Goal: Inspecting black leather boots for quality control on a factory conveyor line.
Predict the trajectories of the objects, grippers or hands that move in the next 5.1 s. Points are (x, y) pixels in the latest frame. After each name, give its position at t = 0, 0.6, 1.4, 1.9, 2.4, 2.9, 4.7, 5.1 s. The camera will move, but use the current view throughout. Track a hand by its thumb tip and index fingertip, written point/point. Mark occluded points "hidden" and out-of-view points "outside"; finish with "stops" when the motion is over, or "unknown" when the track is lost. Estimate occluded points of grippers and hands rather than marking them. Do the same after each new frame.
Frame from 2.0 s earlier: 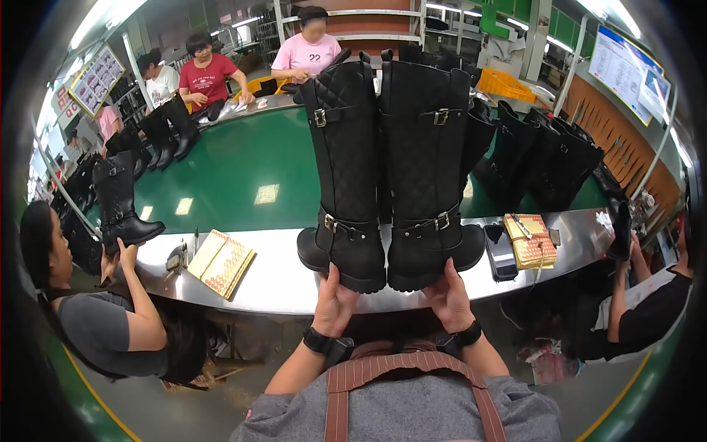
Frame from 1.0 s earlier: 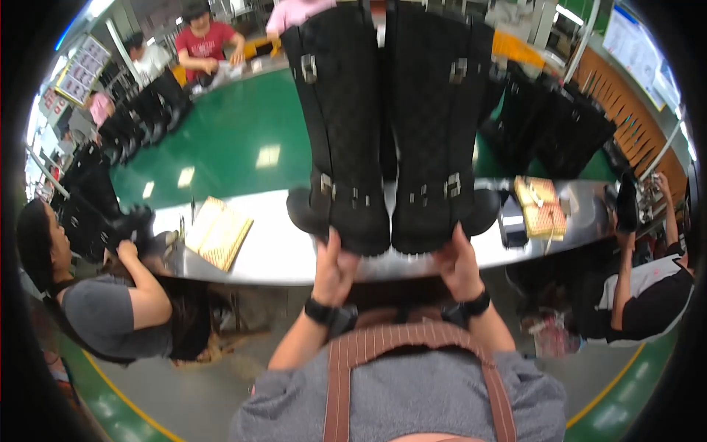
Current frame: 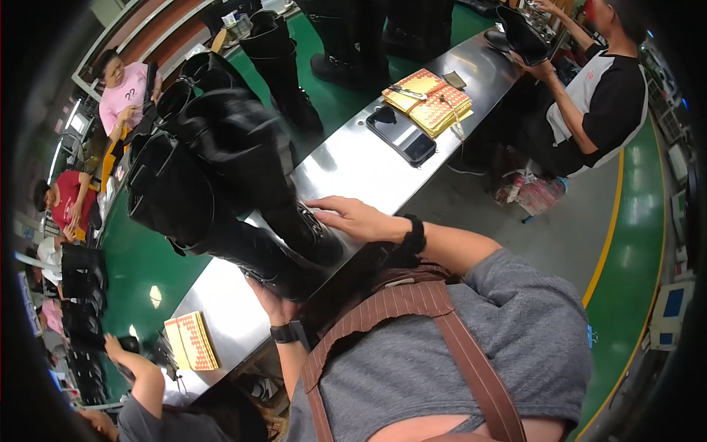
black quilted tall boot: (215, 227) (152, 242) (177, 232) (244, 206) (247, 201) (221, 218) (124, 168) (127, 178)
black quilted tall boot: (260, 171) (252, 196) (252, 191) (218, 209) (218, 209) (218, 209) (142, 147) (140, 155)
small round red sticker: hidden hidden hidden hidden (187, 130) (216, 163) (97, 158) (92, 167)
left hand: (241, 270)/(263, 248) (247, 278)/(260, 260) (251, 277)/(262, 261) (247, 260)/(267, 236) (245, 257)/(266, 234) (296, 261)/(287, 260) (155, 160)/(150, 164) (137, 293)/(157, 263)
right hand: (319, 217)/(311, 204) (440, 87)/(439, 82) (442, 82)/(447, 85) (191, 105)/(194, 105) (147, 170)/(141, 156) (288, 6)/(275, 38) (359, 229)/(357, 227) (347, 227)/(349, 224)

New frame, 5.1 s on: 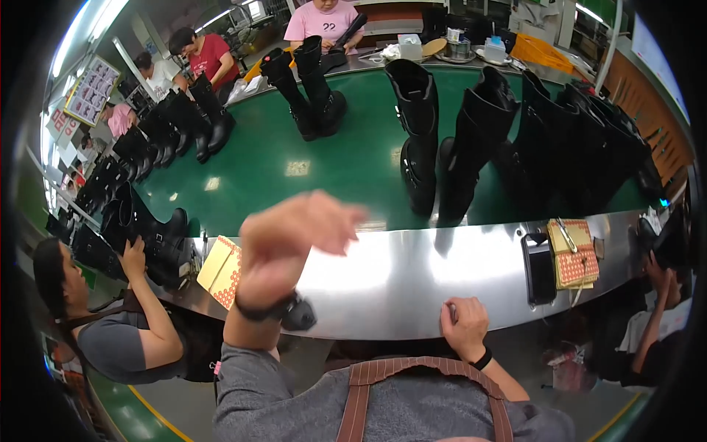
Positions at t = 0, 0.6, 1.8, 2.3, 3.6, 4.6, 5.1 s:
black quilted tall boot: (418, 133) (418, 133) (418, 133) (418, 133) (418, 133) (418, 133) (416, 174)
black quilted tall boot: (473, 144) (473, 144) (473, 144) (473, 144) (473, 144) (473, 144) (454, 168)

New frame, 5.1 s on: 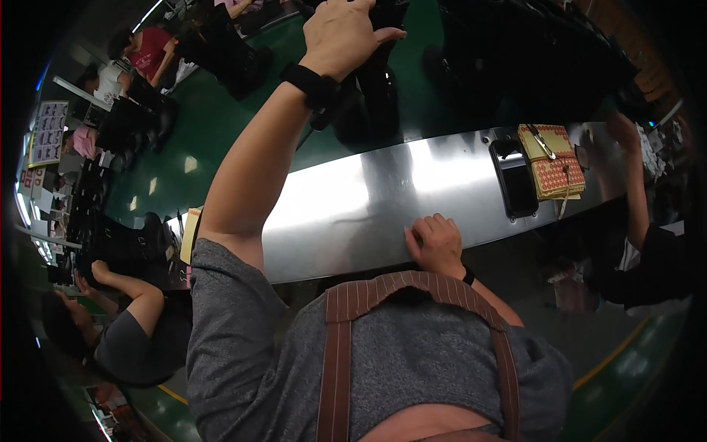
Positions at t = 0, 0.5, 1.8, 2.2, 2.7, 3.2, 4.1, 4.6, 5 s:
black quilted tall boot: (348, 94) (342, 194) (269, 219) (250, 196) (263, 177) (260, 169) (261, 163) stops
black quilted tall boot: (381, 77) (389, 143) (481, 155) (481, 155) (481, 155) (481, 155) (481, 155) (489, 130) (483, 130)
left hand: (395, 33)/(364, 7) (375, 90)/(330, 49) (228, 324)/(252, 301) (263, 219)/(161, 230) (342, 234)/(331, 222) (343, 233)/(325, 215) (346, 249)/(339, 250) (426, 199)/(424, 208) (433, 188)/(432, 208)
right hand: (411, 230)/(420, 236) (367, 196)/(409, 125) (334, 176)/(330, 168) (348, 196)/(349, 178) (346, 211)/(354, 224) (313, 181)/(320, 210) (456, 225)/(481, 191) (446, 210)/(449, 190) (446, 212)/(449, 191)

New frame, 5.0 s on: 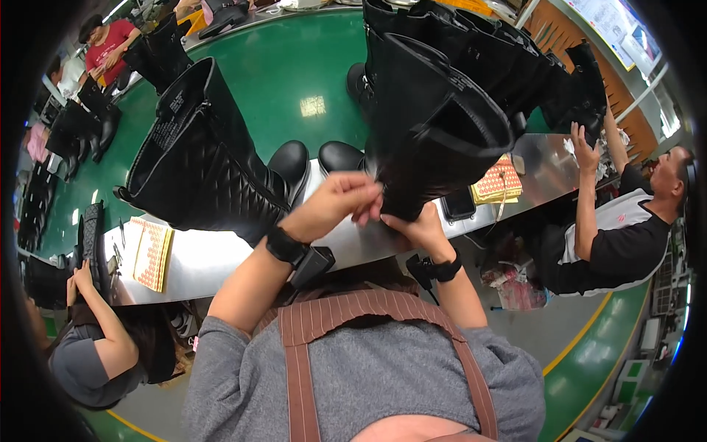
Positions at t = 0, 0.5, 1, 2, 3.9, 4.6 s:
black quilted tall boot: (210, 160) (210, 160) (221, 159) (187, 215) (229, 133) (248, 116)
black quilted tall boot: (425, 133) (431, 130) (415, 134) (425, 167) (309, 109) (325, 94)
left hand: (376, 189)/(376, 208) (352, 216)/(349, 220) (284, 240)/(267, 205) (294, 215)/(293, 197) (212, 195)/(238, 176) (232, 200)/(256, 181)
right hand: (387, 217)/(390, 197) (386, 218)/(389, 194) (380, 221)/(382, 189) (336, 215)/(333, 190) (357, 158)/(331, 154) (345, 188)/(336, 170)

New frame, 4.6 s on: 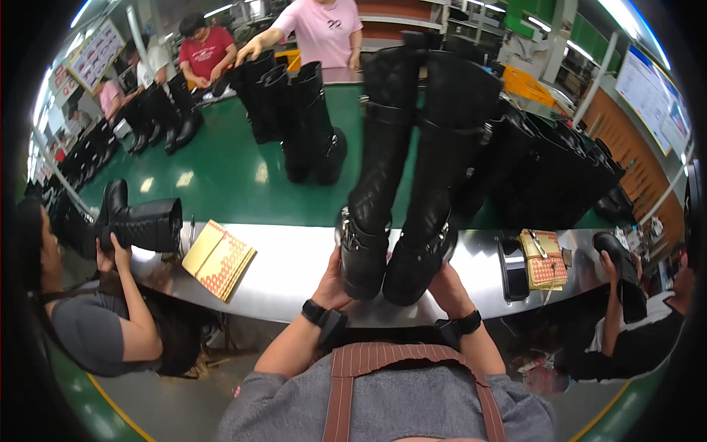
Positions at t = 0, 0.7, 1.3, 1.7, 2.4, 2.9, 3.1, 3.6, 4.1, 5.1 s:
black quilted tall boot: (376, 177) (453, 198) (440, 152) (413, 120) (366, 98) (362, 89) stops
black quilted tall boot: (440, 177) (485, 238) (420, 232) (393, 218) (386, 96) (387, 87) stops
black quilted tall boot: hidden hidden hidden hidden (441, 140) (441, 140) (441, 140) (441, 140) (441, 140) (433, 154)
left hand: (342, 244)/(367, 234) (355, 236)/(352, 202) (403, 253)/(389, 209) (313, 193)/(329, 180) (292, 212)/(307, 209) (295, 212)/(308, 210) (296, 210)/(308, 209) (299, 210)/(304, 208) (295, 210)/(298, 207) (512, 165)/(496, 113)
right hand: (440, 259)/(429, 242) (432, 278)/(433, 251) (482, 263)/(493, 206) (428, 161)/(452, 153) (376, 76)/(387, 62) (350, 115)/(358, 101) (370, 229)/(372, 228) (436, 232)/(431, 235) (425, 236)/(419, 238) (430, 230)/(429, 232)

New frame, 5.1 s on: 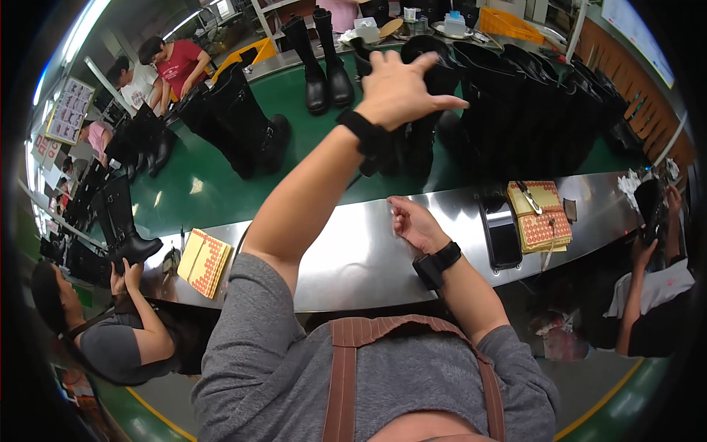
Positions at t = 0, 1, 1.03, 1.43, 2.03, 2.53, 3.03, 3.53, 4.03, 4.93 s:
black quilted tall boot: (379, 116) (322, 182) (322, 185) (297, 221) (281, 205) (282, 201) (281, 194) (280, 192) (281, 193) (289, 193)
black quilted tall boot: (425, 122) (420, 178) (433, 176) (463, 189) (469, 210) stops
left hand: (460, 110)/(430, 54) (337, 213)/(301, 173) (326, 210)/(293, 179) (271, 205)/(245, 189) (310, 267)/(244, 233) (334, 275)/(328, 258) (334, 274)/(323, 249) (305, 221)/(269, 209) (309, 234)/(279, 217) (338, 269)/(313, 245)
right hand: (392, 199)/(392, 201) (400, 238)/(423, 193) (407, 233)/(424, 199) (448, 224)/(455, 215) (356, 259)/(360, 254) (338, 254)/(343, 271) (327, 206)/(294, 189) (348, 198)/(336, 194) (325, 248)/(337, 239) (323, 245)/(327, 259)

